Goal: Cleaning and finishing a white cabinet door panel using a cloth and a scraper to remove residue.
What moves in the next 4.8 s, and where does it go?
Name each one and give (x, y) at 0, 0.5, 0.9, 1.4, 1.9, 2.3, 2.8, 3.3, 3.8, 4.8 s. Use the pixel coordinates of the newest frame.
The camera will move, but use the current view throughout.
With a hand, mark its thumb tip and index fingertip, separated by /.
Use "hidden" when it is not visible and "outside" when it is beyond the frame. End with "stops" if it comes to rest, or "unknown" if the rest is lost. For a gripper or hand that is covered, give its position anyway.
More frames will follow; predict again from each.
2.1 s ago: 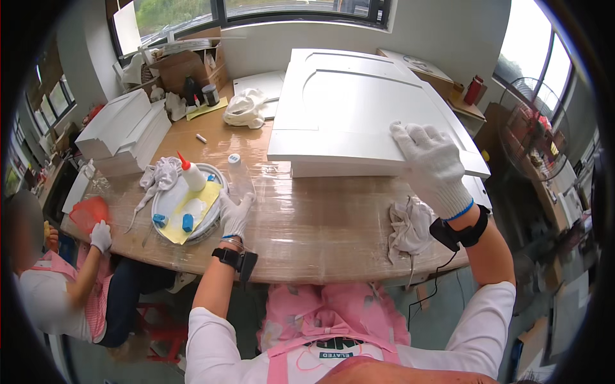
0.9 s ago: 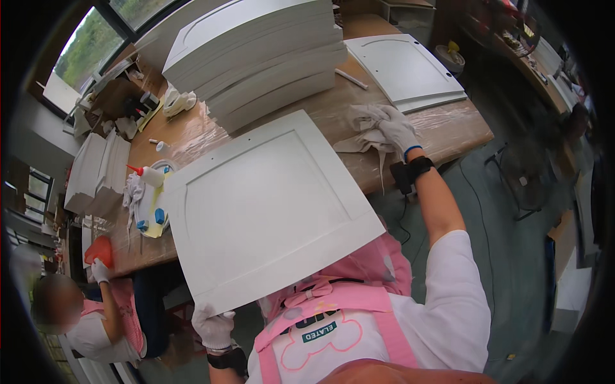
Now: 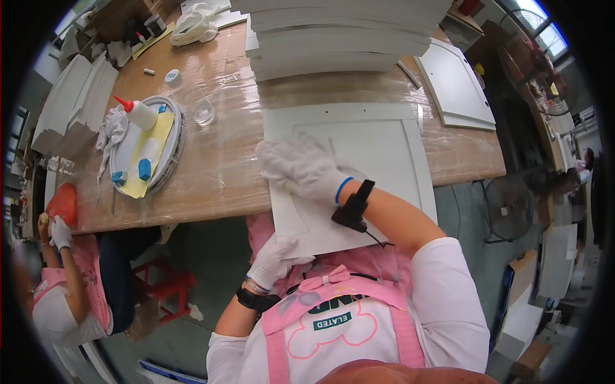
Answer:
crumpled white cloth: (293, 168) (291, 167) (343, 197) (331, 211) stops
small metal scraper blade: (420, 117) (420, 117) (420, 117) (422, 112) (422, 109) (422, 107) (295, 135) (298, 137) (292, 149) (293, 152)
left hand: (293, 238)/(301, 227) (295, 239)/(302, 228) (292, 237)/(299, 226) (277, 243)/(286, 235) (286, 242)/(292, 229) (287, 239)/(295, 230) (284, 218)/(295, 215) (287, 222)/(295, 219) stops
right hand: (293, 164)/(284, 135) (283, 169)/(269, 146) (338, 202)/(319, 182) (415, 119)/(423, 123) (415, 117)/(421, 121) (423, 110)/(425, 114) (308, 137)/(307, 130) (312, 144)/(305, 131) (307, 155)/(299, 144) (309, 157)/(300, 145)

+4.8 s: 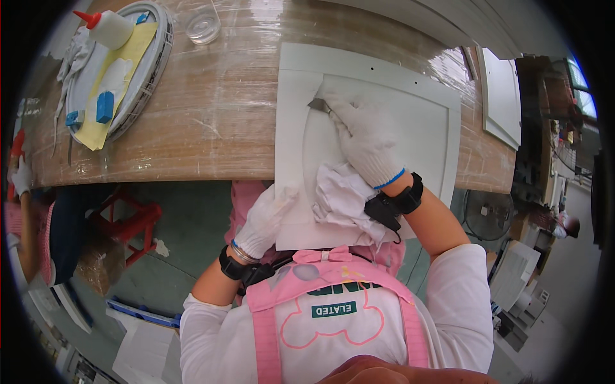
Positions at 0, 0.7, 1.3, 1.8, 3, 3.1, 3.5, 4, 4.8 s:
small metal scraper blade: (319, 106) (328, 97) (316, 116) (320, 108) (316, 113) (324, 105) (335, 83) (330, 85) (321, 61)
right hand: (336, 116)/(327, 97) (340, 111)/(334, 88) (335, 123)/(328, 104) (335, 120)/(328, 101) (332, 122)/(324, 103) (338, 116)/(334, 97) (346, 95)/(343, 76) (341, 100)/(337, 80) (329, 85)/(318, 97)

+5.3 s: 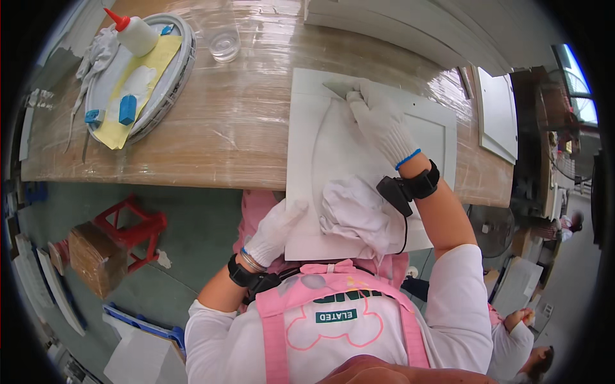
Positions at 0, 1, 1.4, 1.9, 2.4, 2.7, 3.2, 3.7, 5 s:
small metal scraper blade: (336, 89) (324, 96) (330, 97) (329, 97) (325, 94) (319, 56) (315, 71) (325, 97) (308, 98)
right hand: (349, 94)/(345, 95) (338, 97)/(325, 93) (336, 99)/(325, 95) (338, 97)/(325, 91) (338, 82)/(334, 82) (335, 61)/(338, 70) (326, 72)/(319, 71) (334, 100)/(325, 94) (329, 102)/(316, 96)

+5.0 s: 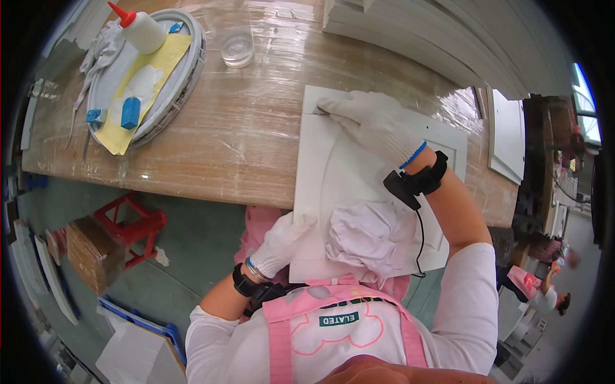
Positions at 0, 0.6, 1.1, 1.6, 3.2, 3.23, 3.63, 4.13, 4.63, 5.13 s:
small metal scraper blade: (322, 112) (316, 112) (319, 105) (320, 93) (306, 237) (304, 237) (302, 233) (301, 230) (301, 236) (298, 215)
left hand: (309, 217)/(313, 216) (310, 216)/(313, 217) (310, 218)/(312, 217) (311, 215)/(315, 214) (285, 249)/(307, 232) stops
right hand: (344, 118)/(330, 111) (336, 117)/(322, 107) (333, 113)/(327, 105) (333, 101)/(326, 87) (324, 247)/(313, 229) (321, 246)/(309, 228) (320, 240)/(306, 222) (320, 238)/(305, 220) (322, 238)/(305, 222) (318, 225)/(306, 208)

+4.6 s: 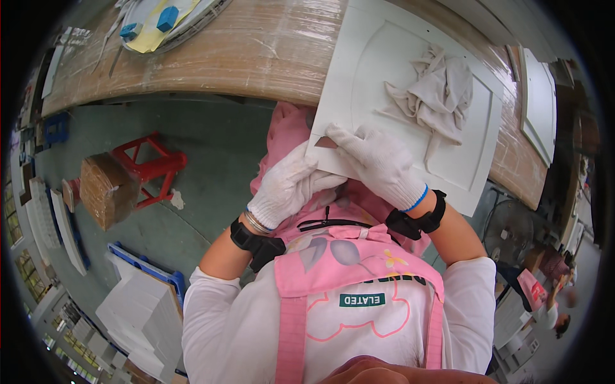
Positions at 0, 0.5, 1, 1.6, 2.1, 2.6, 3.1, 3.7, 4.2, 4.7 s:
white cabinet door panel: (414, 102) (413, 102) (412, 107) (407, 108) (391, 106) (374, 112) stops
small metal scraper blade: (326, 143) (325, 120) (316, 142) (482, 174) (504, 114) (489, 103) stops
left hand: (311, 153)/(332, 141) (310, 153)/(331, 140) (305, 140)/(308, 125) (296, 111)/(299, 108) (291, 109)/(288, 114) (289, 116)/(257, 111) (289, 119)/(261, 112) stops
right hand: (349, 149)/(331, 128) (346, 136)/(335, 112) (345, 157)/(342, 143) (481, 185)/(480, 183) (509, 123)/(507, 116) (493, 109)/(493, 98) stops

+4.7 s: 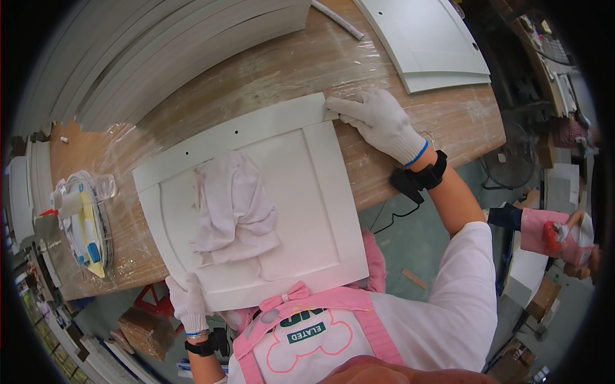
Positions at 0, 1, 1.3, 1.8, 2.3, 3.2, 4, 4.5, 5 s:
small metal scraper blade: (331, 115) (331, 116) (338, 94) (326, 107) (330, 90) (320, 80) (267, 107) (345, 78) (328, 60)
left hand: (190, 274)/(177, 274) (187, 274)/(178, 274) (188, 274)/(178, 274) (188, 274)/(178, 275) (190, 273)/(178, 274) (189, 273)/(179, 274) (197, 266)/(206, 258) stops
right hand: (345, 115)/(330, 102) (344, 117)/(345, 107) (348, 107)/(343, 95) (338, 109)/(328, 99) (337, 95)/(339, 91) (331, 84)/(337, 84) (288, 113)/(286, 99) (330, 88)/(331, 77) (337, 69)/(341, 65)

